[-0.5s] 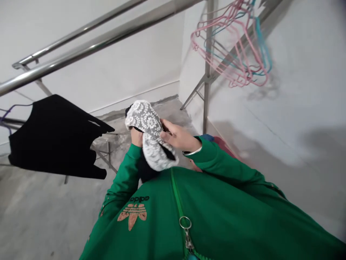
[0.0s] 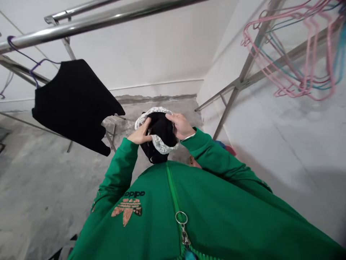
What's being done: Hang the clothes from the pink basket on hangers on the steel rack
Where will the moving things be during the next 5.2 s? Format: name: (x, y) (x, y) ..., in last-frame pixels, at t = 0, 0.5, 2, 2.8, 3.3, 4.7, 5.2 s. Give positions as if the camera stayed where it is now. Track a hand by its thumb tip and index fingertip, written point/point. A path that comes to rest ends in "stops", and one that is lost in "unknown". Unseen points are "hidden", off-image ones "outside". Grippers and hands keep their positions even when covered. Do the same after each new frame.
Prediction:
black garment with white lace collar: (158, 134) (173, 129) (188, 126) (174, 132) (161, 130) (161, 122) (180, 130)
pink hanger: hidden hidden hidden hidden (311, 14) (181, 130) (191, 121)
left hand: (157, 137)/(157, 116) (161, 127)/(159, 112) (178, 114)/(178, 109) (177, 112)/(172, 115) (162, 110)/(159, 112) (179, 121)/(177, 122) (177, 117)/(173, 117)
right hand: (164, 115)/(162, 120) (171, 101)/(171, 108) (180, 109)/(179, 103) (289, 50)/(306, 41) (314, 24)/(305, 35) (175, 124)/(176, 130) (191, 116)/(186, 119)

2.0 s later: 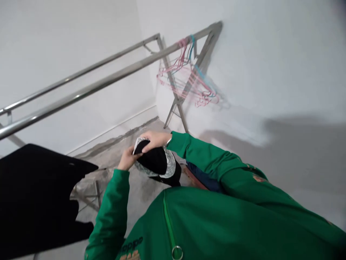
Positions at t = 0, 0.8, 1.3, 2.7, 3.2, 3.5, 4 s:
black garment with white lace collar: (158, 160) (148, 174) (138, 177) (134, 167) (155, 166) (156, 168) (145, 174)
pink hanger: hidden hidden (182, 72) (156, 164) (159, 154) (151, 155) (141, 154)
left hand: (145, 153)/(144, 148) (141, 156)/(140, 158) (128, 158)/(128, 160) (150, 158)/(149, 159) (146, 156)/(144, 156) (146, 156)/(143, 157) (135, 158)/(133, 156)
right hand: (141, 152)/(140, 147) (185, 88)/(190, 82) (186, 75)/(188, 80) (148, 163)/(152, 167) (155, 151)/(154, 154) (156, 148)/(154, 145) (164, 172)/(160, 169)

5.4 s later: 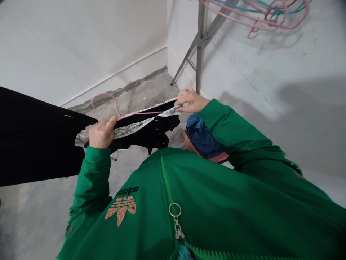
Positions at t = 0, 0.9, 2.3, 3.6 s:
black garment with white lace collar: (143, 130) (142, 128) (137, 111) (68, 151)
pink hanger: (122, 118) (127, 113) (119, 75) outside
left hand: (110, 125)/(114, 118) (123, 116)/(123, 111) (91, 101)/(89, 98) (77, 152)/(75, 145)
right hand: (174, 110)/(174, 109) (153, 108)/(152, 108) (173, 82)/(172, 74) (43, 128)/(54, 123)

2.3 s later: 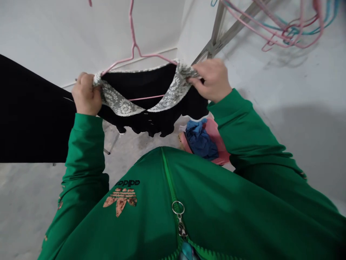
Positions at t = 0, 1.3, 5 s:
black garment with white lace collar: (146, 105) (93, 129) (29, 111)
pink hanger: (138, 65) outside outside
blue ruffled shirt: (200, 139) hidden (112, 109)
left hand: (100, 87)/(98, 84) (75, 138)/(74, 130) (95, 129)/(95, 122)
right hand: (187, 82)/(186, 74) (51, 106)/(60, 103) unknown

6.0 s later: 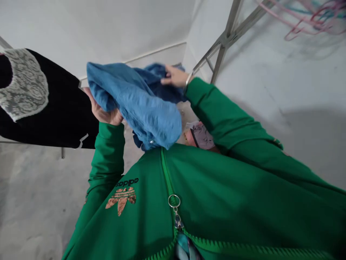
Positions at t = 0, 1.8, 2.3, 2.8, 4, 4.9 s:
blue ruffled shirt: (141, 101) (136, 84) (138, 119) (142, 120) (164, 107) (146, 128)
left hand: (81, 86)/(115, 74) (119, 91)/(124, 87) (110, 99)/(125, 95) (112, 124)/(118, 122) (127, 108)/(129, 107) unknown
right hand: (160, 80)/(162, 69) (151, 59)/(144, 76) (146, 127)/(150, 116) (165, 99)/(161, 91) (204, 74)/(199, 60) (178, 105)/(173, 100)

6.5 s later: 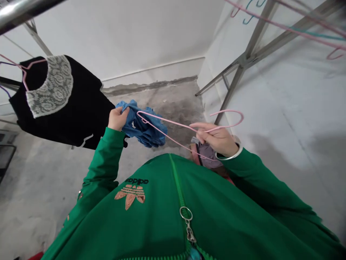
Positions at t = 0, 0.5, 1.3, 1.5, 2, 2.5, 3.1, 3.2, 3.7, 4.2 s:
blue ruffled shirt: (142, 124) (163, 130) (156, 136) (155, 137) (157, 129) (158, 127) (163, 132) (163, 131) (169, 126) (175, 127)
pink hanger: (189, 134) (172, 130) (160, 123) (148, 122) (148, 118) (141, 113) (157, 119) (157, 119) (172, 110) (180, 107)
left hand: (129, 107)/(127, 114) (160, 128)/(163, 125) (142, 129)/(141, 131) (129, 128)/(126, 133) (131, 129)/(133, 129) (126, 121)/(129, 117) (141, 126)/(144, 121) (142, 125)/(145, 119) (135, 126)/(135, 115) (142, 115)/(143, 107)
right hand: (196, 132)/(188, 127) (168, 128)/(169, 132) (173, 138)/(175, 137) (182, 132)/(184, 132) (187, 122)/(190, 122) (193, 119)/(191, 110) (176, 118)/(173, 116) (174, 117)/(172, 115) (192, 108)/(192, 110) (200, 108)/(198, 108)

